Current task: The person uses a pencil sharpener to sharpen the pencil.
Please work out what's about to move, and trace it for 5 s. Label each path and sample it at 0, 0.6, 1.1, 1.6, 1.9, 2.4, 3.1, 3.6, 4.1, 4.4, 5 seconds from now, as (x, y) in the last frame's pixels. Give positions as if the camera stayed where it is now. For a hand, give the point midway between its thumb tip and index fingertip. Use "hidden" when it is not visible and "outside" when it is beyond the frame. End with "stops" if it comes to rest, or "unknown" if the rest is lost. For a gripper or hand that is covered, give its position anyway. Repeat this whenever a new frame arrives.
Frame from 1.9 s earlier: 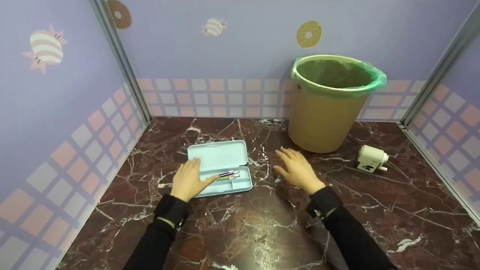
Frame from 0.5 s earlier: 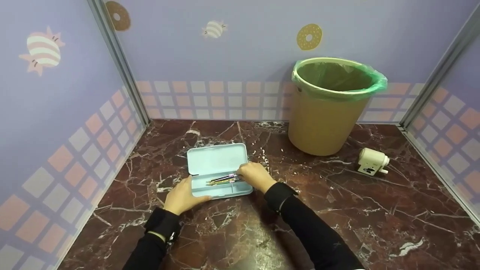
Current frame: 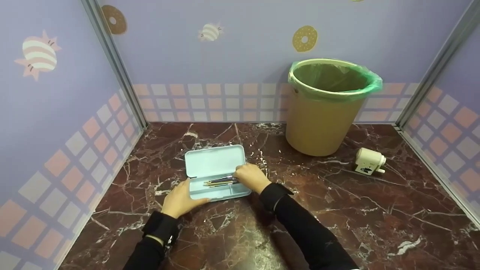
purple pencil: (222, 179) (223, 179) (225, 178) (234, 174) (240, 171) (252, 166) (272, 163) (275, 167) (277, 171) (277, 175) (279, 177)
left hand: (200, 187) (199, 187) (199, 187) (198, 184) (206, 175) (242, 161) (269, 161) (272, 165) (271, 171) (269, 174) (271, 176)
right hand: (237, 175) (237, 175) (238, 175) (242, 175) (248, 175) (256, 175) (269, 177) (274, 177) (283, 170) (285, 172) (282, 176)

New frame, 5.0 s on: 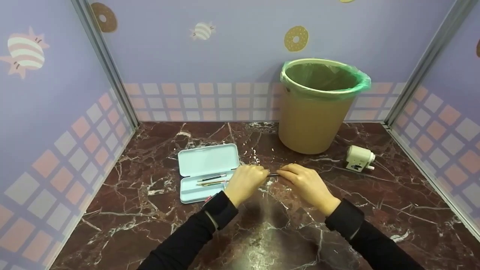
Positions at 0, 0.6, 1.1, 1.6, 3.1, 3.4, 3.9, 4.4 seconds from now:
purple pencil: (271, 175) (272, 175) (273, 177) (273, 181) (270, 181) (269, 181) (268, 182) (266, 185)
white hand-crank pencil sharpener: (358, 158) (358, 158) (358, 158) (358, 158) (357, 158) (350, 160) (318, 175) (295, 189)
left hand: (264, 173) (258, 174) (258, 176) (256, 179) (253, 179) (253, 178) (252, 179) (250, 182)
right hand: (275, 174) (282, 174) (284, 176) (320, 162) (358, 154) (352, 157) (319, 170) (295, 185)

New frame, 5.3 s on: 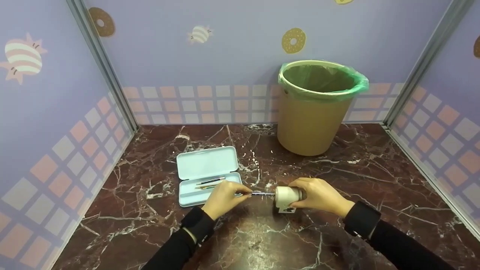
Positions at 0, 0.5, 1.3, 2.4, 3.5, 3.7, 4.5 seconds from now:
white hand-crank pencil sharpener: (286, 199) (285, 199) (284, 198) (278, 200) (273, 199) stops
left hand: (248, 191) (248, 192) (249, 193) (251, 193) (267, 200) stops
right hand: (287, 194) (286, 194) (285, 194) (278, 194) (271, 195) (271, 195) (283, 194)

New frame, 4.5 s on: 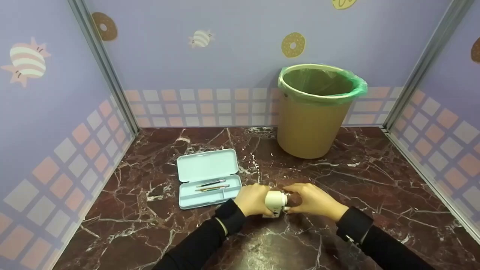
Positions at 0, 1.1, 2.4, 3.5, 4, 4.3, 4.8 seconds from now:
right hand: (283, 196) (284, 209) (286, 215) (291, 198) (290, 189) (289, 187) (288, 182)

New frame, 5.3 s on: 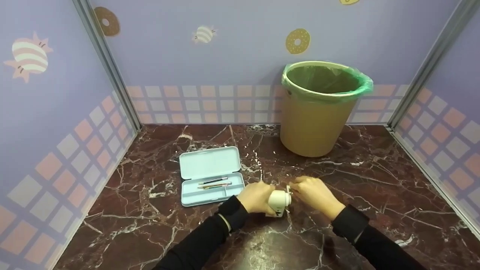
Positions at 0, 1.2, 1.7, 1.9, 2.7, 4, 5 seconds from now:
right hand: (290, 187) (289, 210) (293, 218) (293, 217) (293, 211) (294, 193) (290, 184)

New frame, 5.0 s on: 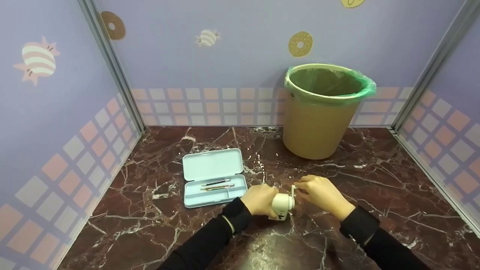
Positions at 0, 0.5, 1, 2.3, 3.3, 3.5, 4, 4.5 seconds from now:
right hand: (293, 187) (292, 188) (294, 191) (292, 215) (295, 220) (295, 218) (297, 210) (297, 205)

